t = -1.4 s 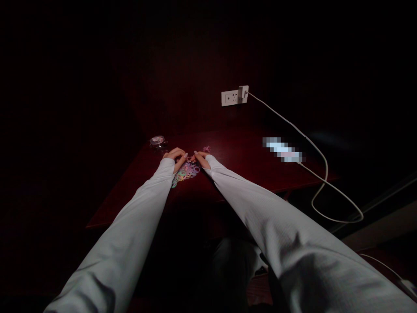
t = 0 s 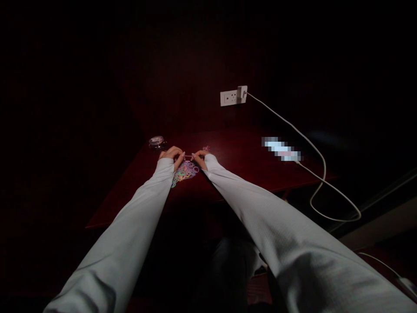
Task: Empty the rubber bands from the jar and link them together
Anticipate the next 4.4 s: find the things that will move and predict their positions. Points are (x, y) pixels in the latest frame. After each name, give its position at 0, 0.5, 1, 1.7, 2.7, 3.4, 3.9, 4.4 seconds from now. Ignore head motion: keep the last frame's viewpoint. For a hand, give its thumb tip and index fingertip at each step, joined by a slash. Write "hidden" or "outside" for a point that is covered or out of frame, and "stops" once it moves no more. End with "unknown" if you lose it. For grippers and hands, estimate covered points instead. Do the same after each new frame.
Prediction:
pile of colorful rubber bands: (186, 171) (186, 171) (186, 171) (186, 171) (186, 171) (186, 171) (176, 172) (176, 171)
pink rubber band: (188, 157) (188, 158) (190, 156) (189, 157) (210, 149) hidden hidden hidden
left hand: (182, 152)/(183, 158) (183, 153)/(183, 158) (183, 153)/(183, 158) (183, 153)/(184, 158) (168, 145)/(169, 157) (168, 144)/(168, 158) unknown
right hand: (191, 153)/(191, 160) (189, 153)/(191, 160) (191, 150)/(192, 157) (189, 155)/(191, 158) (211, 149)/(212, 151) (188, 164)/(188, 162) (182, 177)/(179, 165) (186, 168)/(184, 165)

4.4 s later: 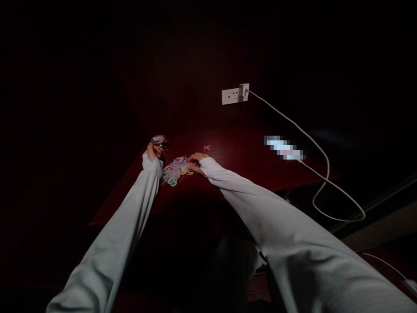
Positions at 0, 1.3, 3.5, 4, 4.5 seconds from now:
right hand: (187, 166)/(186, 163) (192, 161)/(191, 160) (178, 171)/(172, 166) (183, 173)/(180, 161) (186, 170)/(182, 161)

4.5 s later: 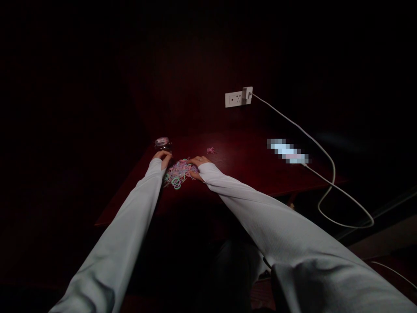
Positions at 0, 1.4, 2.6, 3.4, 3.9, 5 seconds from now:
left hand: (170, 154)/(170, 156) (181, 164)/(179, 161) (174, 159)/(175, 159) (171, 154)/(172, 160) (169, 153)/(171, 160) (175, 155)/(171, 163)
right hand: (189, 172)/(185, 163) (189, 160)/(190, 160) (189, 166)/(186, 161) (179, 180)/(176, 177) (179, 175)/(176, 171) unknown

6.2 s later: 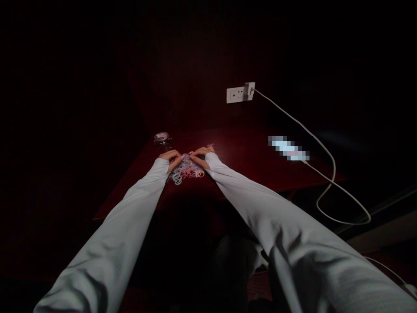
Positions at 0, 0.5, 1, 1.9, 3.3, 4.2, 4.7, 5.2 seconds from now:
pink rubber band: (186, 156) (190, 155) (214, 145) hidden hidden hidden hidden hidden
left hand: (183, 156)/(179, 162) (181, 155)/(179, 161) (179, 152)/(176, 159) (186, 167)/(185, 157) (182, 159)/(183, 156) (179, 158)/(183, 153) (181, 161)/(186, 160) (183, 161)/(186, 158)
right hand: (187, 157)/(187, 158) (190, 155)/(191, 157) (215, 144)/(216, 148) (200, 160)/(195, 158) (197, 153)/(199, 165) (191, 164)/(186, 162) (193, 161)/(193, 165) (190, 165)/(187, 165)

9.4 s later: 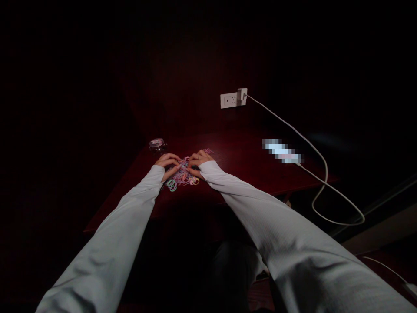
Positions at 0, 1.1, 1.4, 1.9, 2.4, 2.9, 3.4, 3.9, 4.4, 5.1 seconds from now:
pink rubber band: hidden hidden (187, 163) (190, 161) (190, 161) (212, 150) (212, 150) (210, 151) hidden hidden
left hand: (180, 165)/(179, 168) (180, 165)/(179, 169) (178, 163)/(176, 167) (168, 157)/(167, 160) (176, 161)/(175, 167) (165, 160)/(165, 164) (167, 160)/(166, 164) (167, 161)/(166, 163) (166, 161)/(166, 163) (175, 162)/(179, 163)
right hand: (186, 169)/(187, 170) (186, 169)/(186, 170) (186, 168)/(187, 170) (188, 165)/(189, 167) (188, 161)/(189, 162) (216, 149)/(215, 153) (213, 147)/(214, 151) (210, 149)/(212, 150) (202, 149)/(202, 153) (191, 168)/(185, 171)

